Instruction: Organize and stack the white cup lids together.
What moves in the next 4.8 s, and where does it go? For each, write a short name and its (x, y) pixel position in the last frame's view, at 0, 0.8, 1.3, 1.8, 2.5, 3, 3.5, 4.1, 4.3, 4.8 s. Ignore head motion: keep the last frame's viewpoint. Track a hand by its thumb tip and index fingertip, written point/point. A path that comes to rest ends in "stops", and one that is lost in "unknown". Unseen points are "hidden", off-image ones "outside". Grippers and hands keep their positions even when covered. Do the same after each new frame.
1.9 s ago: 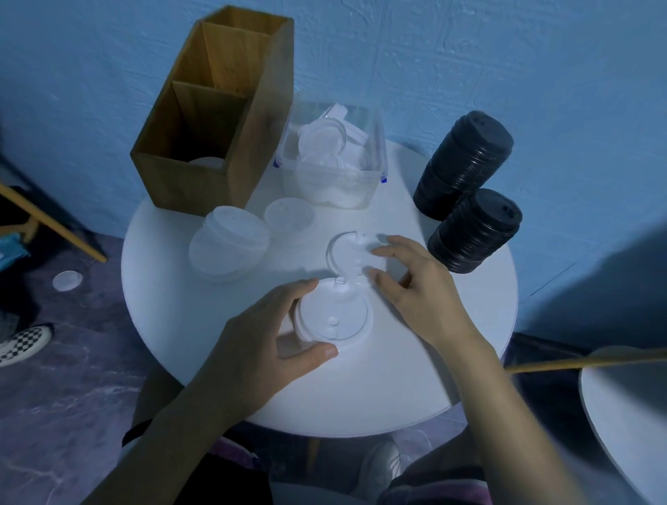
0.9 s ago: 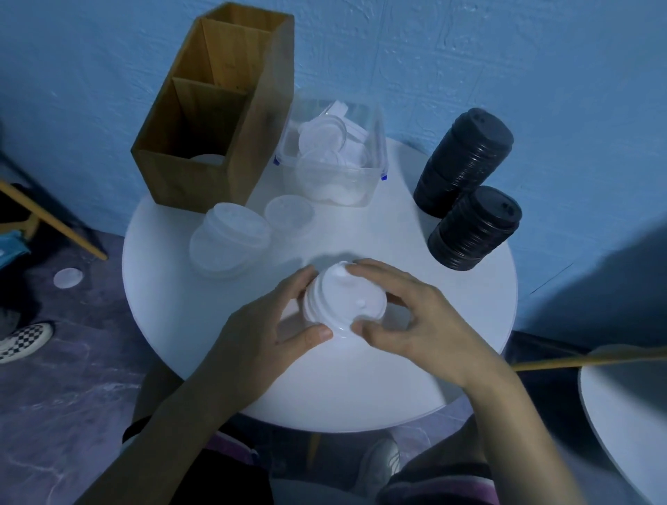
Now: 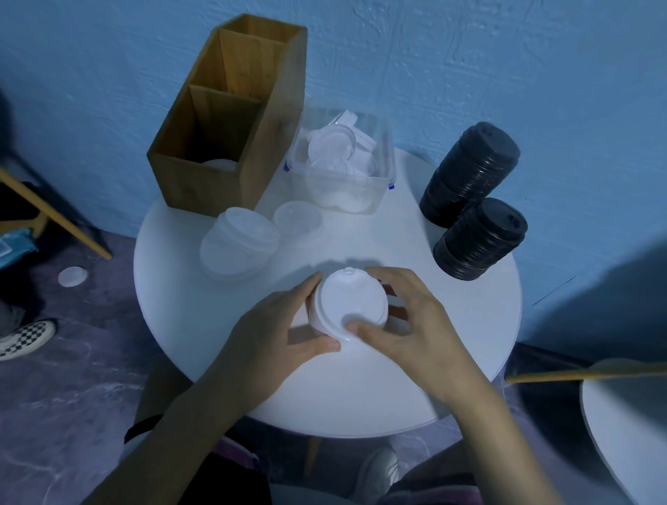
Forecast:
white cup lid: (351, 301) (376, 293) (354, 300) (351, 299) (350, 294) (351, 302) (352, 303) hidden hidden hidden
white cup lid: (248, 232) (248, 232) (248, 232) (248, 232) (248, 232) (304, 244) (326, 245) (363, 294) (373, 287) (360, 295)
left hand: (335, 343)/(321, 270) (334, 343)/(323, 275) (328, 334)/(319, 263) (329, 318)/(322, 270) (272, 269)/(241, 217) (314, 277)/(297, 233) (331, 279)/(311, 214) (369, 350)/(348, 256) (352, 340)/(335, 268) (340, 339)/(332, 261)
right hand: (348, 324)/(361, 274) (374, 330)/(380, 269) (347, 333)/(356, 264) (342, 335)/(354, 264) (340, 328)/(356, 263) (343, 339)/(361, 265) (344, 342)/(363, 265) (359, 329)/(379, 265) (372, 319)/(386, 263) (357, 331)/(366, 262)

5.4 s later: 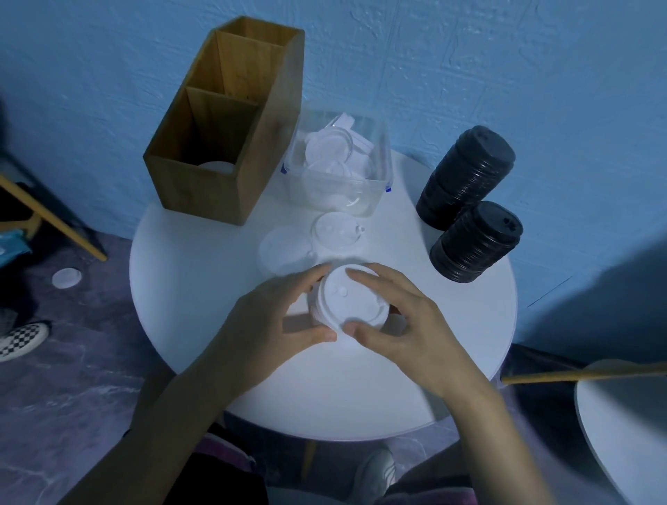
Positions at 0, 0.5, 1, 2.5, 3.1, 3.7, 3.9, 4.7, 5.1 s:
white cup lid: (287, 251) (286, 251) (338, 264) (414, 288) (365, 294) (359, 296) (361, 298) (357, 293) hidden
white cup lid: hidden hidden hidden (291, 256) (291, 256) (291, 256) (291, 256) (318, 263) (338, 267)
left hand: (331, 337)/(328, 269) (301, 275)/(274, 228) (343, 311)/(327, 247) (366, 352)/(334, 286) (362, 352)/(343, 272) (359, 348)/(339, 271) (355, 340)/(336, 270) (326, 294)/(310, 251) (348, 311)/(319, 239)
right hand: (345, 326)/(347, 276) (348, 333)/(350, 277) (351, 336)/(378, 249) (414, 290)/(428, 262) (341, 311)/(366, 264) (345, 330)/(371, 259) (348, 336)/(370, 269) (338, 329)/(371, 263) (363, 304)/(375, 253)

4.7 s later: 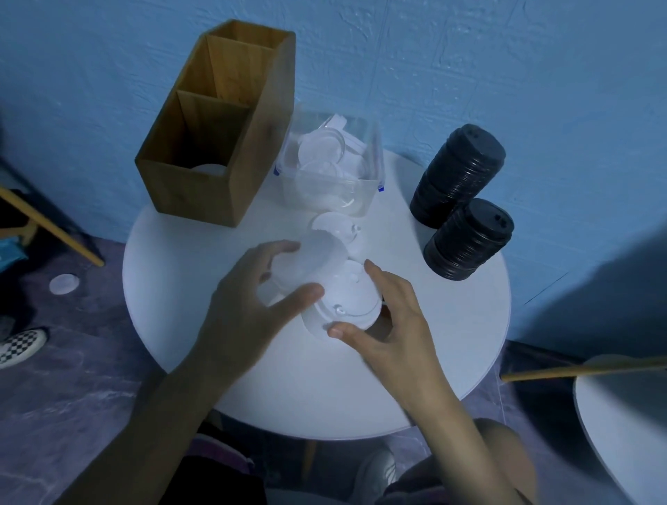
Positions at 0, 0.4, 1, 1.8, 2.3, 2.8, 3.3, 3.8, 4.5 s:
stack of white cup lids: (344, 302) (334, 306) (332, 293) (341, 296) (342, 296) (338, 293) (293, 279) (299, 276) (325, 270)
white cup lid: (308, 262) (328, 266) (367, 283) (351, 286) (349, 287) (342, 284) (295, 270) (302, 269) hidden
white cup lid: (337, 228) (337, 228) (337, 228) (337, 228) (337, 228) (337, 228) (332, 229) (353, 236) (333, 253)
left hand: (317, 293)/(301, 251) (339, 309)/(310, 238) (348, 324)/(327, 258) (335, 328)/(331, 264) (331, 332)/(328, 259) (333, 322)/(329, 261) (302, 310)/(289, 240) (305, 309)/(292, 241) (321, 302)/(316, 241)
right hand: (330, 328)/(362, 262) (355, 303)/(365, 252) (390, 277)/(380, 262) (354, 321)/(350, 267) (352, 322)/(347, 272) (347, 322)/(354, 257) (358, 255)/(348, 222) (348, 257)/(364, 239) (342, 295)/(331, 251)

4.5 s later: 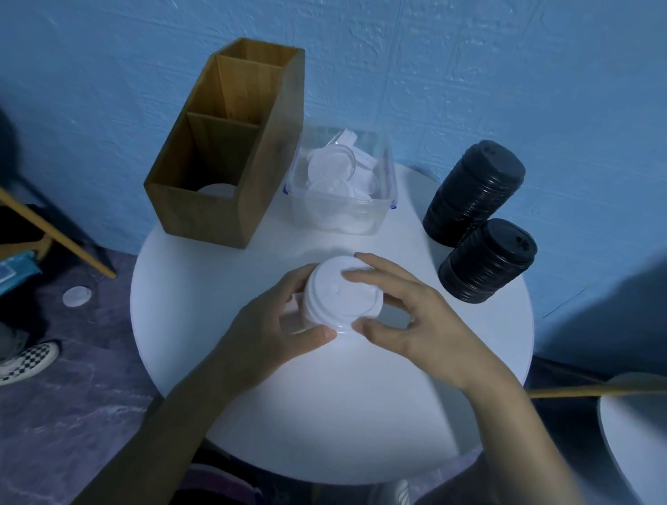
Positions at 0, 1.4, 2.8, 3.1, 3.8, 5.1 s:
stack of white cup lids: (338, 302) (334, 310) (327, 288) (327, 287) (326, 287) (329, 295)
white cup lid: (346, 288) (337, 301) (328, 278) (327, 277) (327, 278) hidden
clear plastic container: (341, 180) (327, 200) (324, 194) stops
white cup lid: hidden hidden (306, 221) (308, 205) (359, 214) (336, 282)
left hand: (333, 334)/(327, 269) (339, 358)/(332, 271) (336, 332)/(320, 258) (336, 332)/(318, 253) (337, 329)/(320, 253) (343, 340)/(324, 267)
right hand: (355, 327)/(343, 279) (352, 204)/(337, 202) (310, 215)/(311, 206) (319, 197)/(320, 183) (387, 223)/(373, 189) (331, 288)/(332, 250)

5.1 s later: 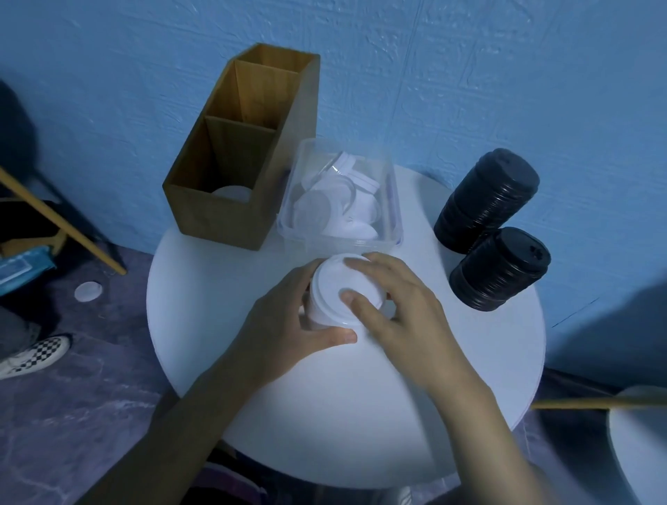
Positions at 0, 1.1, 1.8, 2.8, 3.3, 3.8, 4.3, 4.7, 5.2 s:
white cup lid: (349, 286) (337, 284) (336, 282) hidden hidden hidden hidden hidden hidden
white cup lid: (314, 212) (314, 212) (313, 210) (359, 282) (350, 282) (349, 287) (347, 285) (338, 278) (337, 277)
left hand: (355, 345)/(337, 271) (342, 323)/(328, 254) (341, 323)/(323, 255) (348, 336)/(334, 259) (347, 335)/(335, 258) (348, 340)/(332, 248) (336, 316)/(333, 257) (340, 319)/(325, 253) (339, 319)/(325, 253)
right hand: (345, 293)/(347, 255) (354, 314)/(357, 257) (320, 194)/(332, 180) (380, 264)/(370, 255) (344, 313)/(353, 251) (341, 320)/(353, 248) (361, 318)/(358, 258) (371, 228)/(352, 216) (351, 222)/(337, 219)

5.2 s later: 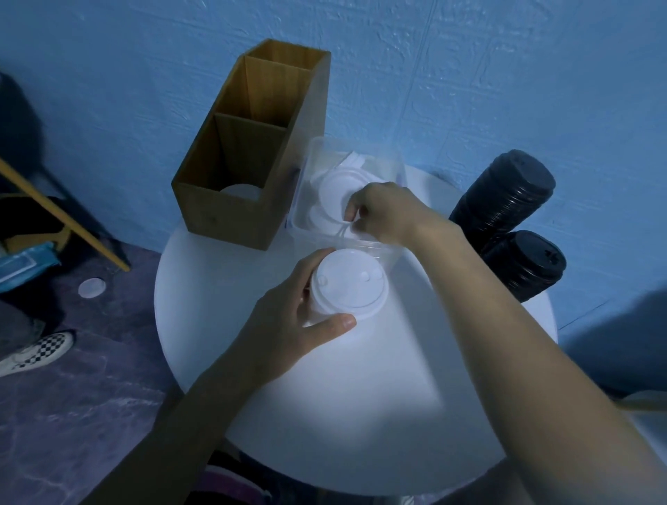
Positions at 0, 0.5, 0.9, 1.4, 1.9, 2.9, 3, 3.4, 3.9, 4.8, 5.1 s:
white cup lid: (345, 195) (353, 194) (394, 251) (392, 271) (371, 285) (361, 286) (360, 286) (359, 287) (351, 280) (347, 276) (347, 276)
left hand: (352, 323)/(338, 255) (350, 322)/(336, 254) (354, 327)/(342, 258) (356, 327)/(344, 257) (356, 331)/(345, 257) (358, 339)/(347, 259) (359, 341)/(347, 261) (359, 334)/(343, 256) (353, 324)/(338, 253) (350, 320)/(337, 253) (351, 319)/(336, 251)
right hand: (361, 223)/(347, 220) (388, 186)/(388, 196) (429, 243)/(420, 251) (403, 266)/(402, 246) (381, 285)/(368, 263) (351, 315)/(361, 256) (350, 316)/(360, 257) (349, 319)/(360, 259) (365, 261)/(360, 249) (335, 189)/(355, 173) (336, 189)/(360, 178)

